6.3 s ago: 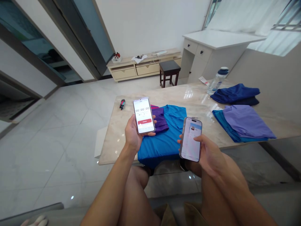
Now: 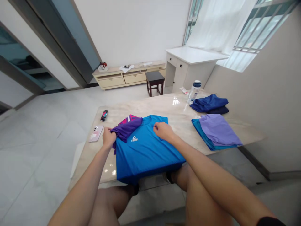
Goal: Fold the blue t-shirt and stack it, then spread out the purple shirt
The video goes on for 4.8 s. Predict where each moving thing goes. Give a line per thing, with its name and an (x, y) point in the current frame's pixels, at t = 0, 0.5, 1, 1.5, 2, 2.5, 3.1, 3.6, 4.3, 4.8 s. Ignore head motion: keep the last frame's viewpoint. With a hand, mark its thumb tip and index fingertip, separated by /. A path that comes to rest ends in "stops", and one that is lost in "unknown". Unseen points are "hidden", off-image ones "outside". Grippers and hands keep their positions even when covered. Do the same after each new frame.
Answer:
blue t-shirt with white print: (147, 148) (139, 152) (141, 152) (150, 151) (158, 149) (158, 148) (160, 147) (160, 149) (149, 141) (146, 136)
purple shirt with pink sleeve: (125, 129) (105, 143) (97, 143) (92, 151) (102, 152) stops
left hand: (114, 133)/(112, 130) (102, 144)/(102, 140) (86, 146)/(86, 143) (106, 148)/(105, 142) (125, 139)/(123, 135) (129, 140)/(126, 142) (136, 132)/(135, 130) (149, 139)/(145, 139) (129, 115)/(127, 111) (121, 106)/(119, 103)
right hand: (155, 127)/(154, 129) (155, 136)/(156, 132) (156, 139)/(163, 139) (171, 128)/(174, 126) (183, 127)/(185, 124) (180, 131)/(184, 125) (181, 131)/(183, 127) (177, 136)/(183, 135) (164, 114)/(167, 111) (160, 100)/(161, 99)

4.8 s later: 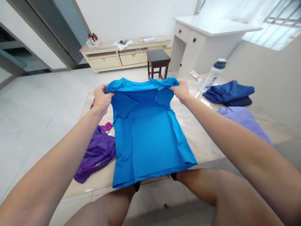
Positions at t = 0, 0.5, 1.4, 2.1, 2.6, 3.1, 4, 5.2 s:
blue t-shirt with white print: (148, 132) (153, 150) (150, 147) (151, 144) (149, 146) (149, 146) (135, 157) (137, 155)
left hand: (115, 94)/(112, 88) (111, 156)/(116, 156) (123, 171)/(127, 171) (164, 155)/(160, 155) (192, 149)/(183, 143) (188, 152)/(184, 150) (123, 152)/(121, 159) (129, 170)/(134, 160)

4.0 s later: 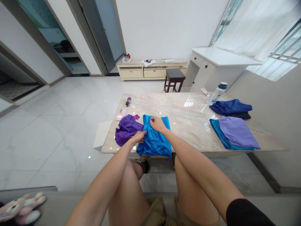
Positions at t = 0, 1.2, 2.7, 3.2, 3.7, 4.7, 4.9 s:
left hand: (149, 131)/(146, 136) (151, 144)/(154, 139) (140, 146)/(139, 143) (146, 135)/(141, 133) (149, 134)/(147, 134) (152, 127)/(150, 130) (154, 126)/(151, 128)
right hand: (151, 121)/(150, 122) (153, 128)/(152, 130) (152, 115)/(149, 113) (163, 120)/(160, 119) (167, 127)/(165, 128) (162, 129)/(164, 130) (160, 132)/(164, 132)

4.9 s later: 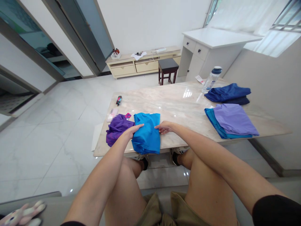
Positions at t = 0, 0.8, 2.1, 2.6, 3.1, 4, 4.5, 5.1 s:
blue t-shirt with white print: (147, 132) (151, 113) (156, 129) (154, 129) (156, 129) (156, 130) (156, 131) (201, 130)
left hand: (145, 123)/(143, 125) (139, 107)/(137, 107) (144, 146)/(148, 148) (146, 138)/(146, 136) (147, 147)/(149, 145) (144, 129)/(144, 127) (146, 128)/(141, 124) (153, 124)/(149, 119)
right hand: (152, 129)/(156, 128) (166, 97)/(168, 101) (175, 140)/(174, 142) (169, 138)/(171, 139) (174, 140)/(173, 139) (171, 129)/(174, 130) (164, 126)/(169, 126) (195, 113)/(202, 114)

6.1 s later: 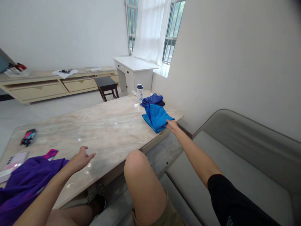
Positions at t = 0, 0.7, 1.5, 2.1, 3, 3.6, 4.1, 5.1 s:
purple shirt with pink sleeve: (27, 185) (27, 185) (38, 181) (66, 153) (95, 163) (95, 162) (89, 160) outside
left hand: (96, 150)/(89, 147) (100, 148)/(98, 149) (38, 201)/(36, 196) (52, 147)/(59, 147) (71, 158)/(73, 155) (79, 160)/(82, 160) (96, 158)/(91, 152) unknown
right hand: (166, 119)/(166, 118) (149, 119)/(149, 116) (86, 168)/(86, 166) (84, 159)/(78, 139) (106, 133)/(108, 136) (109, 150)/(109, 149) (95, 131)/(96, 131) unknown

